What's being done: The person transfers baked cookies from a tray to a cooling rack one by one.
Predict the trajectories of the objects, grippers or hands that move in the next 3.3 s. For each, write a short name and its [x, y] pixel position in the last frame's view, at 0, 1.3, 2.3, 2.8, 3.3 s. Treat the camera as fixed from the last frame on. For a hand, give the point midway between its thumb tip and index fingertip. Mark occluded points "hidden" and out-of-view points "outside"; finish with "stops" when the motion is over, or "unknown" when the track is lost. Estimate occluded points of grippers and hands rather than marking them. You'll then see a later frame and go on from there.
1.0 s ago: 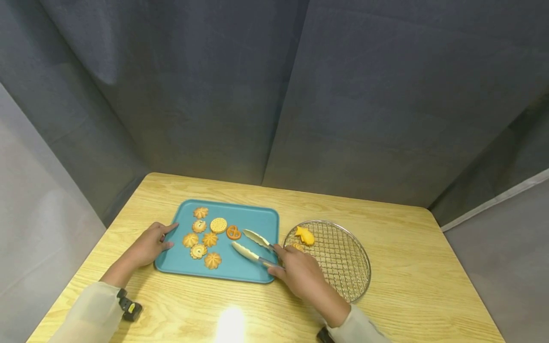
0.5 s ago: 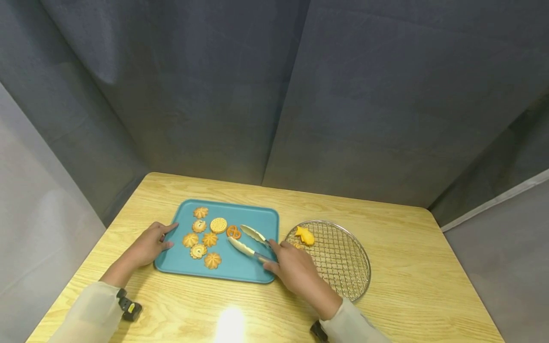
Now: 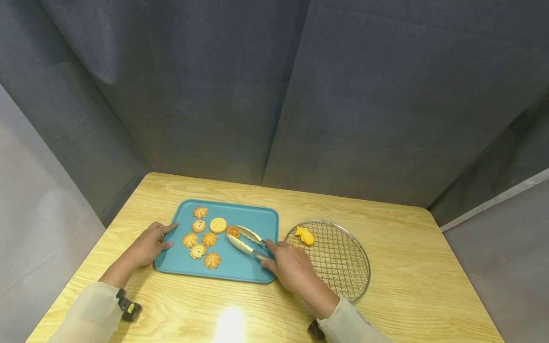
metal tongs with cream tips: [255, 246] [264, 249] [287, 251] [299, 253] [311, 252]
brown pretzel-shaped cookie: [233, 232] [243, 231] [264, 232] [275, 234] [288, 230]
right hand: [272, 248] [283, 251] [304, 256] [316, 261] [328, 259]

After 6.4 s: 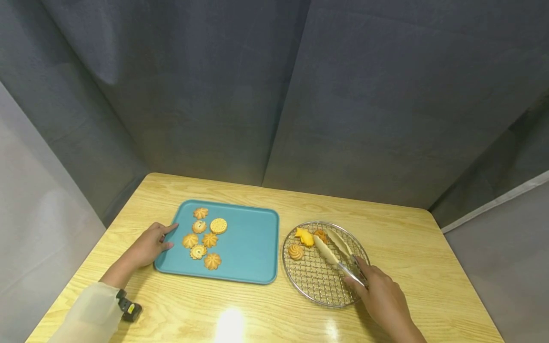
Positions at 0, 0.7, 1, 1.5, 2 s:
metal tongs with cream tips: [341, 258] [330, 259] [323, 259] [312, 261] [298, 263]
right hand: [356, 265] [344, 264] [339, 265] [329, 265] [315, 267]

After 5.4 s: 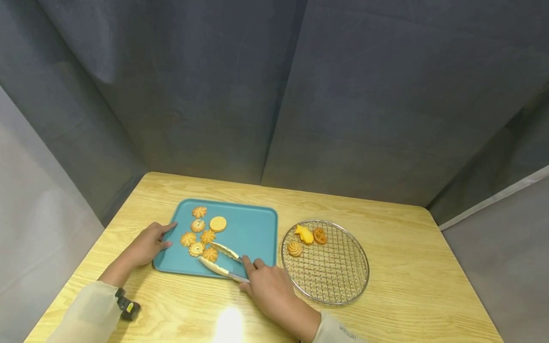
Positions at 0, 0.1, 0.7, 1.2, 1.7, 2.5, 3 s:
metal tongs with cream tips: [233, 266] [233, 266] [240, 265] [245, 265] [249, 265] [262, 265] [273, 265]
golden swirl cookie: [210, 254] [210, 254] [217, 252] [221, 253] [224, 253] [236, 251] [247, 251]
right hand: [250, 268] [250, 268] [256, 265] [262, 266] [266, 266] [278, 268] [289, 269]

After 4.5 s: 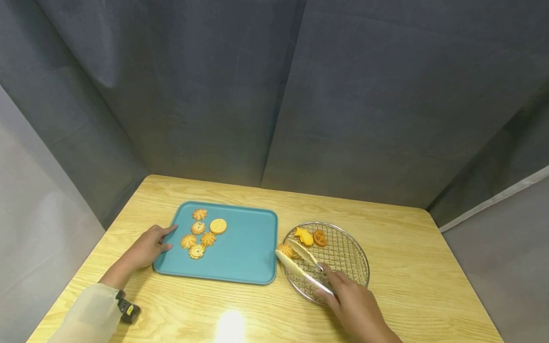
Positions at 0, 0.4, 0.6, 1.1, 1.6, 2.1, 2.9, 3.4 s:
metal tongs with cream tips: [309, 268] [319, 268] [322, 269] [330, 271] [334, 274] [334, 274] [321, 268] [308, 262]
golden swirl cookie: [285, 251] [295, 250] [299, 250] [307, 252] [311, 255] stops
right hand: [325, 273] [334, 273] [338, 275] [343, 277] [348, 281] [347, 279] [337, 272] [324, 266]

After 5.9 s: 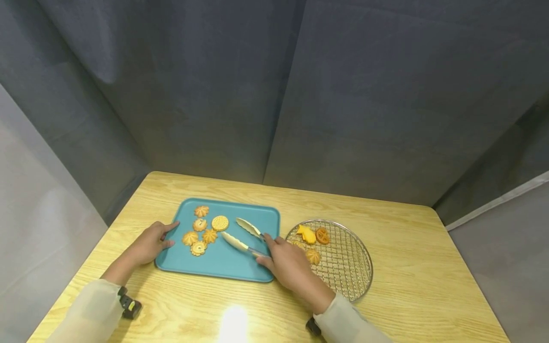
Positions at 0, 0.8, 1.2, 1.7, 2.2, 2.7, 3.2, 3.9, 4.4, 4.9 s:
metal tongs with cream tips: [253, 243] [237, 231] [234, 229] [234, 230] [234, 230] [236, 231] [239, 233] [244, 236] [250, 238] [257, 242]
round yellow sandwich cookie: [220, 223] [220, 223] [220, 223] [221, 221] [221, 221] [223, 221] [226, 223] [231, 224] [236, 227] [242, 230]
right hand: [269, 243] [254, 232] [250, 230] [249, 232] [250, 231] [252, 233] [255, 235] [260, 237] [265, 240] [272, 244]

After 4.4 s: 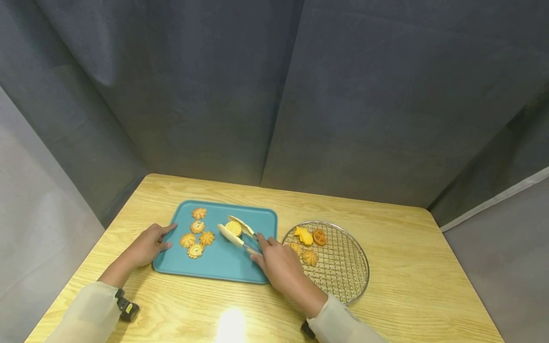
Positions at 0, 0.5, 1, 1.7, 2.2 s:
metal tongs with cream tips: [248, 240] [254, 244] [262, 249] [276, 256] [292, 260]
round yellow sandwich cookie: [233, 229] [240, 232] [247, 237] [262, 244] [277, 246]
right hand: [263, 241] [269, 246] [277, 252] [293, 259] [306, 264]

